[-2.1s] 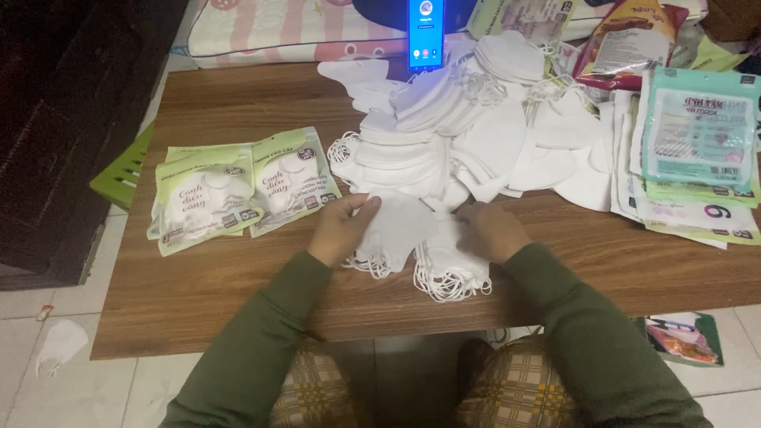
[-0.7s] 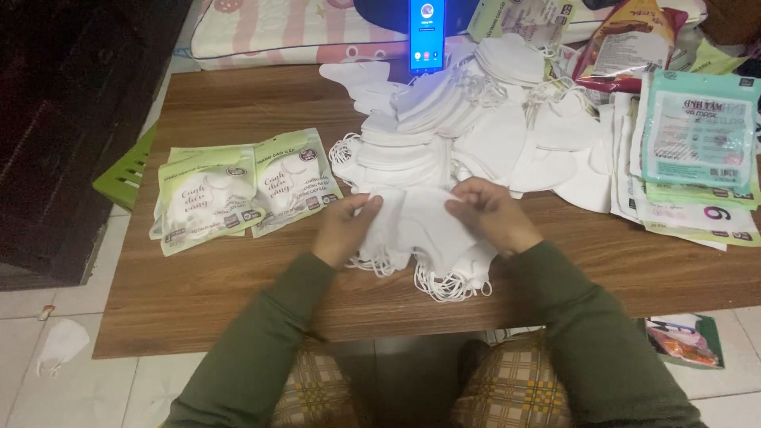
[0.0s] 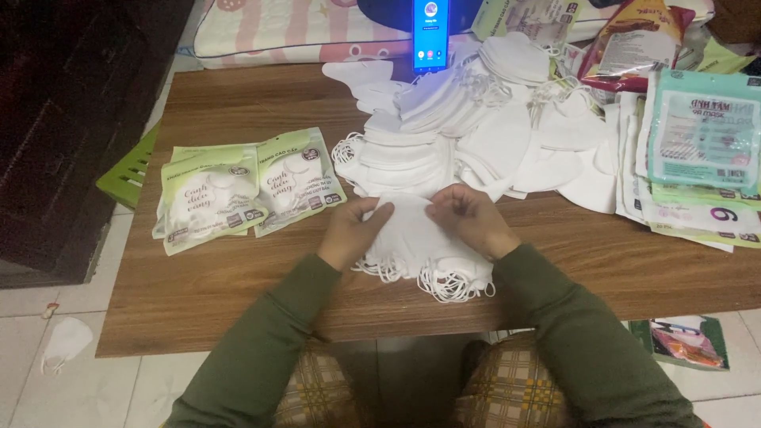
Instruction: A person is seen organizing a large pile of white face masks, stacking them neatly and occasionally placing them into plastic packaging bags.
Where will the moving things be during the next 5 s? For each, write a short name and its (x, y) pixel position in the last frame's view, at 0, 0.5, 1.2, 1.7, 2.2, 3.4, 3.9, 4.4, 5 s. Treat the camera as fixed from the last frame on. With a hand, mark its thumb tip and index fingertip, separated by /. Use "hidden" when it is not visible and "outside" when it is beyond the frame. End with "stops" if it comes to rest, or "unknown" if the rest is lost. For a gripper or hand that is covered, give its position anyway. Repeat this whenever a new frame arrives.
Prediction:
stack of white face masks: (398, 234) (392, 223) (387, 220) (399, 234) (398, 234) (388, 231) (403, 243) (397, 234) (399, 235)
left hand: (387, 206)/(392, 205) (373, 199)/(380, 197) (373, 199)/(379, 196) (385, 204)/(391, 204) (390, 212)/(390, 210) (384, 207)/(385, 205) (394, 213)/(398, 211) (384, 208)/(384, 205) (380, 209)/(383, 205)
right hand: (431, 212)/(430, 209) (466, 242)/(463, 221) (471, 226)/(469, 219) (434, 222)/(431, 213) (439, 230)/(440, 218) (467, 215)/(467, 201) (427, 234)/(427, 223) (459, 239)/(455, 219) (474, 238)/(471, 229)

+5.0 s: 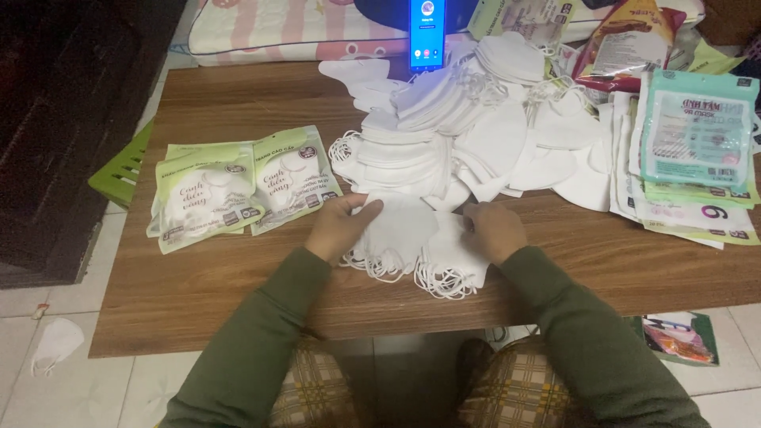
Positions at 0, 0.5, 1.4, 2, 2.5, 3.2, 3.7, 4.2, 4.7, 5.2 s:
stack of white face masks: (397, 232) (390, 227) (403, 239) (394, 227) (396, 227) (402, 231) (375, 203) (379, 206) (389, 221) (394, 220)
small pile of white face masks: (452, 254) (452, 254) (452, 254) (452, 254) (462, 253) (480, 229) (477, 231) (489, 233) stops
left hand: (378, 206)/(381, 202) (376, 203)/(377, 201) (385, 205)/(392, 207) (373, 200)/(372, 196) (375, 202)/(375, 198) (393, 207)/(388, 201) (336, 175)/(330, 157) (364, 193)/(360, 167) (386, 192)/(390, 194) (379, 199)/(375, 197)
right hand: (471, 235)/(468, 226) (492, 199)/(490, 189) (430, 218)/(427, 210) (458, 241)/(460, 217) (469, 239)/(470, 215) (503, 215)/(498, 199) (496, 219)/(496, 196) (498, 191)/(499, 185) (443, 198)/(444, 190) (428, 202)/(426, 196)

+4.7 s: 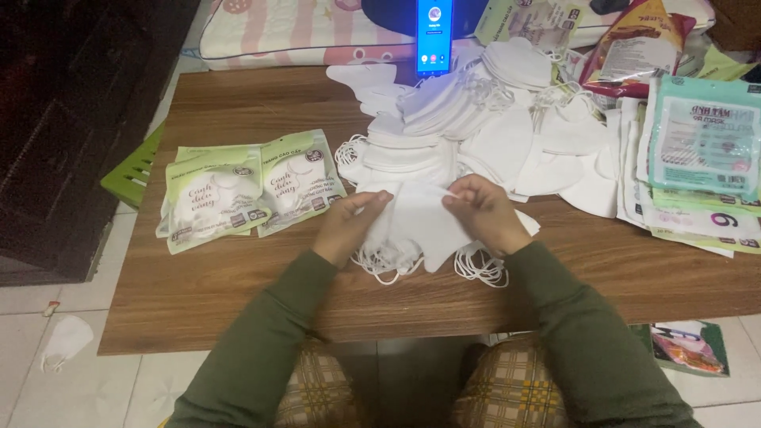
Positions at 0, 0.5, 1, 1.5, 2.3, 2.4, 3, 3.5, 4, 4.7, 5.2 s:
stack of white face masks: (392, 224) (398, 223) (355, 191) (356, 200) (386, 223) (384, 222) (404, 227) (402, 227) (400, 232) (382, 221) (379, 244)
small pile of white face masks: (490, 241) (490, 241) (490, 241) (474, 239) (479, 233) stops
left hand: (390, 195)/(394, 197) (382, 201)/(379, 200) (347, 183)/(347, 177) (341, 185)/(345, 182) (371, 200)/(374, 202) (370, 201)/(373, 203) (370, 196)/(382, 201) (373, 196)/(378, 198) (376, 201)/(384, 214) (351, 193)/(346, 198) (348, 199)/(349, 196)
right hand: (447, 201)/(447, 193) (431, 204)/(430, 199) (406, 238)/(425, 209) (467, 222)/(466, 201) (493, 195)/(494, 183) (492, 185)/(494, 177) (440, 204)/(441, 200) (426, 211)/(432, 191) (423, 227)/(430, 207) (452, 231)/(449, 174) (395, 254)/(398, 241)

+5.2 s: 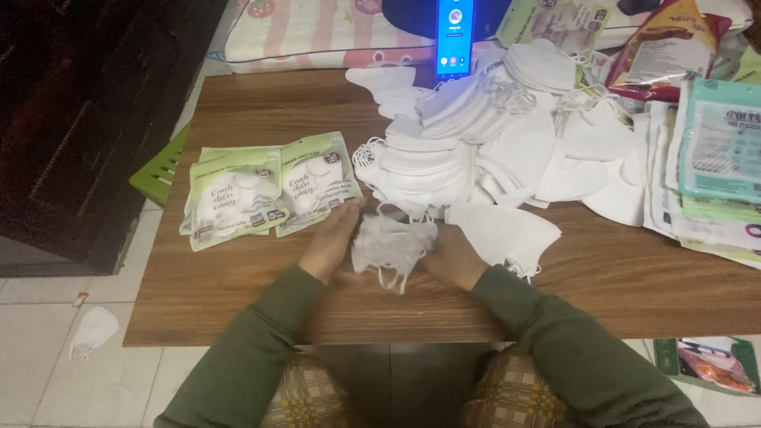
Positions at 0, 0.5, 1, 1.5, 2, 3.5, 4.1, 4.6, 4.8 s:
stack of white face masks: (392, 244) (394, 231) (414, 241) (404, 239) (394, 226) (398, 232) stops
left hand: (363, 198)/(364, 195) (368, 204)/(367, 200) (429, 277)/(416, 201) (395, 199)/(399, 208) (383, 176)/(402, 192) (382, 185)/(399, 195) stops
right hand: (408, 254)/(411, 241) (404, 256)/(409, 237) (427, 270)/(421, 247) (443, 206)/(424, 187) (428, 221)/(414, 191) (441, 198)/(429, 187) (442, 194)/(428, 186) (440, 196)/(428, 189) (435, 201)/(429, 188)

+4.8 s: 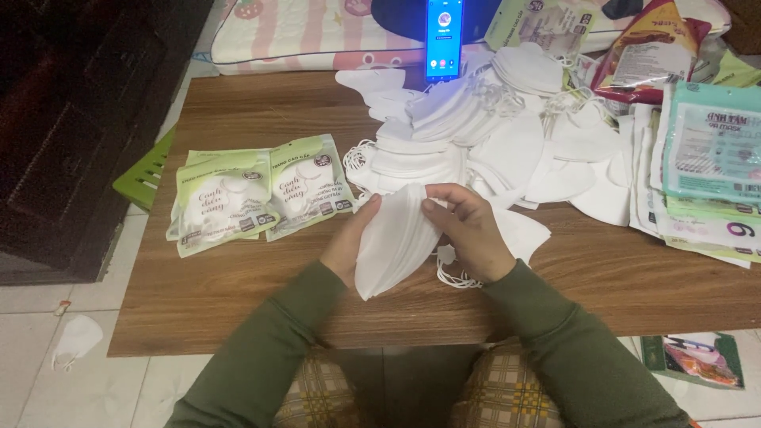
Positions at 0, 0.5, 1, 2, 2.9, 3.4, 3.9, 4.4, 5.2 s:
stack of white face masks: (395, 239) (396, 241) (398, 244) (407, 199) (403, 226) (399, 225) (401, 226) (401, 232) (346, 185)
teal plastic mask bag: (715, 143) (715, 143) (715, 143) (715, 143) (715, 143) (715, 143) (715, 143) (715, 143) (739, 134)
left hand: (382, 192)/(398, 202) (381, 195)/(394, 203) (386, 197)/(394, 206) (389, 219)/(396, 217) (390, 254)/(383, 225) (387, 247)/(380, 225) (391, 249)/(384, 225) (384, 258)/(385, 249) (368, 215)/(338, 200)
right hand: (430, 205)/(423, 191) (432, 205)/(424, 194) (432, 202)/(423, 193) (439, 201)/(439, 180) (429, 241)/(431, 221) (425, 245)/(432, 231) (427, 244)/(427, 225) (429, 253)/(431, 236) (671, 181)/(681, 171)

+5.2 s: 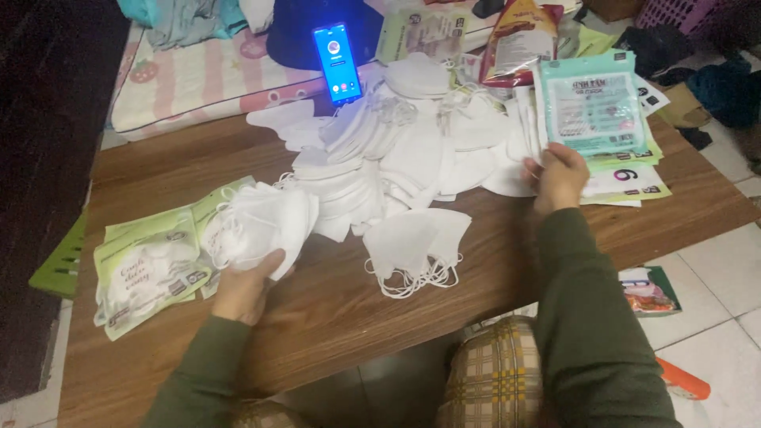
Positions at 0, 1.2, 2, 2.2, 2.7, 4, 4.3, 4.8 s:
stack of white face masks: (262, 226) (227, 232) (334, 207) (379, 191) (383, 191) (327, 284) (333, 290) (319, 291)
teal plastic mask bag: (591, 105) (410, 146) (294, 267) (298, 263) (292, 311) (277, 332) (284, 331) (272, 338)
left hand: (287, 250)/(259, 242) (254, 253)/(219, 240) (337, 271)/(324, 248) (340, 279)/(317, 239) (303, 341)/(314, 307) (328, 288)/(334, 274) (329, 299)/(317, 294) (293, 300)/(291, 285)
right hand: (549, 155)/(555, 145) (355, 191)/(366, 165) (329, 208)/(344, 191) (367, 189)/(389, 181) (373, 190)/(389, 177) (309, 289)/(323, 267) (315, 297)/(336, 272) (318, 294)/(322, 273)

